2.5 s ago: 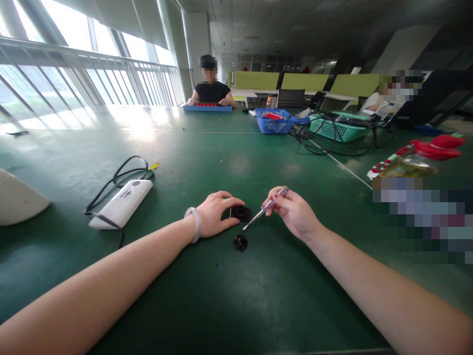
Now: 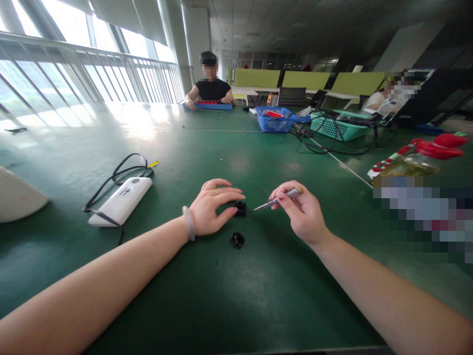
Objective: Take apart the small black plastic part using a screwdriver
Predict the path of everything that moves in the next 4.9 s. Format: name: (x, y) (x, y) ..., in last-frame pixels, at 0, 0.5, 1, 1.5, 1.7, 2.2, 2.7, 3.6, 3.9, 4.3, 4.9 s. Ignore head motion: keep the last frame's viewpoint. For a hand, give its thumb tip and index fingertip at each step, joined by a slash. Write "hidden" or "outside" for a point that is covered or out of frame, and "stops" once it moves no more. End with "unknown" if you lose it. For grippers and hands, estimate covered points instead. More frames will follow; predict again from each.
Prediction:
black rectangular plastic frame: hidden (228, 196) (228, 196) hidden hidden hidden hidden (240, 207) stops
black insert with metal pins: (237, 241) (241, 246) (239, 221) (237, 199) (239, 204) stops
left hand: (236, 209)/(244, 198) (241, 258)/(255, 248) (241, 218)/(253, 216) (236, 200)/(240, 196) (238, 204)/(241, 201) (234, 205)/(246, 209) (233, 201)/(244, 193) (241, 214)/(249, 199) (240, 214)/(247, 196) (240, 215)/(247, 197) (238, 217)/(246, 197)

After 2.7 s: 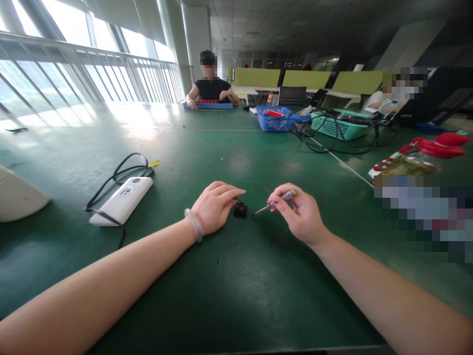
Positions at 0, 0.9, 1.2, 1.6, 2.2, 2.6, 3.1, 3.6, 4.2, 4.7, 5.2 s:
silver tester screwdriver: (276, 202) (277, 203) (278, 203) (277, 204) (278, 204) (276, 209) (267, 217) (253, 233) (268, 209) (268, 197) (269, 200)
left hand: (234, 200)/(245, 193) (242, 214)/(250, 198) (241, 213)/(248, 196) (240, 214)/(248, 197) (239, 217)/(246, 196) (240, 216)/(245, 196) (240, 218)/(244, 198) (238, 212)/(243, 196) (239, 213)/(242, 197) (240, 213)/(242, 198) (241, 219)/(246, 204)
right hand: (272, 199)/(271, 203) (274, 199)/(272, 202) (275, 200)/(273, 203) (274, 200)/(272, 203) (275, 200)/(274, 204) (275, 206)/(273, 208) (263, 223)/(260, 220) (253, 246)/(250, 247) (265, 213)/(262, 213) (276, 187)/(275, 190) (273, 186)/(275, 187)

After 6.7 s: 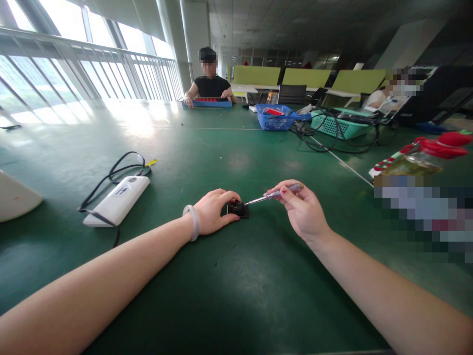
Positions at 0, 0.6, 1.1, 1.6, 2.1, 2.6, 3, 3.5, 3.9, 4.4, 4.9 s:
silver tester screwdriver: (273, 195) (267, 194) (265, 192) (262, 194) (269, 195) (259, 219) (259, 214) (283, 190) (279, 191) stops
black rectangular plastic frame: (237, 211) (237, 209) (238, 205) (238, 203) (237, 202) (235, 200) (237, 201) (225, 189) (221, 185) stops
black insert with metal pins: (237, 208) (237, 207) (237, 206) (240, 203) (248, 214) (248, 214) (248, 214) (248, 214) (242, 204) (236, 195) (238, 200)
black square plastic housing: (238, 212) (237, 209) (238, 206) (238, 203) (237, 203) (236, 201) (237, 202) (236, 197) (236, 197) (236, 197) (239, 204)
left hand: (238, 217)/(239, 204) (238, 215)/(240, 202) (237, 213)/(241, 201) (234, 211)/(241, 200) (235, 210)/(242, 199) (234, 207)/(240, 195) (237, 211)/(241, 196) (224, 194)/(229, 183) (252, 236)/(264, 221) (239, 198)/(243, 194) (238, 201)/(241, 199)
right hand: (280, 187)/(278, 189) (274, 188)/(272, 189) (271, 187)/(269, 188) (272, 186)/(270, 188) (273, 192)/(271, 192) (264, 226)/(253, 230) (263, 223)/(250, 222) (285, 186)/(280, 189) (281, 189)/(277, 192) (278, 189)/(274, 193) (277, 191)/(273, 194)

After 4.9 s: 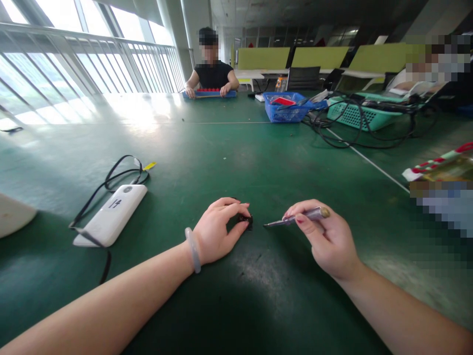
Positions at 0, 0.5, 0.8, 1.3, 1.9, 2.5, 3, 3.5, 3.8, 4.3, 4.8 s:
silver tester screwdriver: (296, 219) (298, 218) (301, 223) (283, 245) (280, 253) (280, 251) (280, 246) (280, 253) (280, 247) (284, 235) (277, 250)
black rectangular plastic frame: (229, 204) (234, 203) (248, 221) (245, 223) stops
black insert with metal pins: (245, 219) (245, 220) (246, 219) (245, 220) (246, 218) (246, 216) (246, 217) (246, 217) (244, 212) (253, 203) (253, 203)
left hand: (245, 221)/(249, 218) (233, 209)/(235, 191) (244, 227)/(254, 206) (245, 229)/(251, 210) (245, 229)/(251, 209) (244, 228)/(250, 209) (244, 228)/(250, 209) (244, 228)/(250, 211) (244, 227)/(247, 205) (244, 228)/(249, 210) (244, 229)/(248, 212)
right hand: (296, 215)/(291, 218) (299, 214)/(294, 218) (302, 219)/(297, 223) (285, 253)/(274, 250) (289, 263)/(271, 265) (288, 261)/(272, 265) (289, 255)/(272, 258) (288, 265)/(274, 266) (288, 257)/(273, 259) (281, 243)/(273, 240) (281, 258)/(271, 264)

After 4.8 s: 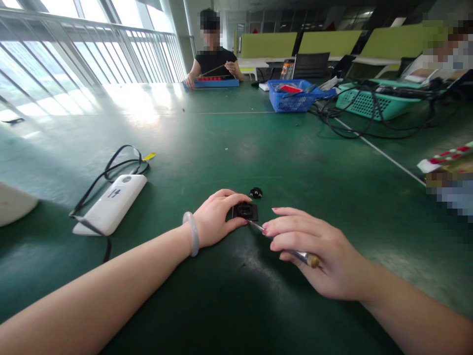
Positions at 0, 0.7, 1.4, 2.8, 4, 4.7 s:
silver tester screwdriver: (282, 242) (286, 205) (283, 213) (304, 218) stops
black rectangular plastic frame: (245, 213) (236, 193) hidden (233, 194) (232, 193) (240, 207)
black insert with metal pins: (256, 193) (256, 193) (253, 205) (237, 202) stops
left hand: (246, 220)/(250, 202) (236, 197)/(241, 183) (247, 217)/(253, 202) (236, 202)/(236, 197) (225, 196)/(231, 185) (237, 211)/(246, 187)
right hand: (285, 250)/(275, 255) (286, 213)/(276, 209) (283, 222)/(275, 215) (298, 219)/(296, 219) stops

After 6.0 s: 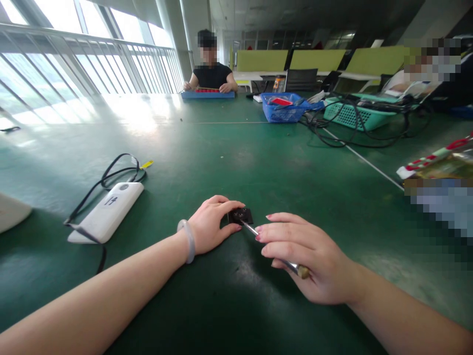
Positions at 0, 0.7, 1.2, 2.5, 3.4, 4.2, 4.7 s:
silver tester screwdriver: (272, 247) (273, 253) (272, 252) (259, 273) (277, 216) (280, 212) (283, 214)
black rectangular plastic frame: (241, 217) (242, 220) (243, 221) (240, 224) (241, 223) (249, 243) (250, 242)
black insert with metal pins: (241, 214) (244, 216) (244, 218) (241, 219) (241, 215) (249, 237) (250, 238)
black square plastic housing: (241, 218) (243, 220) (243, 222) (240, 224) (241, 223) (249, 243) (250, 242)
left hand: (239, 224)/(244, 207) (240, 226)/(246, 210) (241, 227)/(245, 211) (237, 229)/(243, 211) (238, 227)/(242, 208) (245, 245)/(255, 227) (246, 246)/(254, 228)
right hand: (279, 257)/(263, 259) (275, 265)/(265, 269) (273, 261)/(264, 266) (262, 292)/(255, 290) (281, 212)/(276, 212) (286, 194)/(283, 202) (290, 203)/(284, 207)

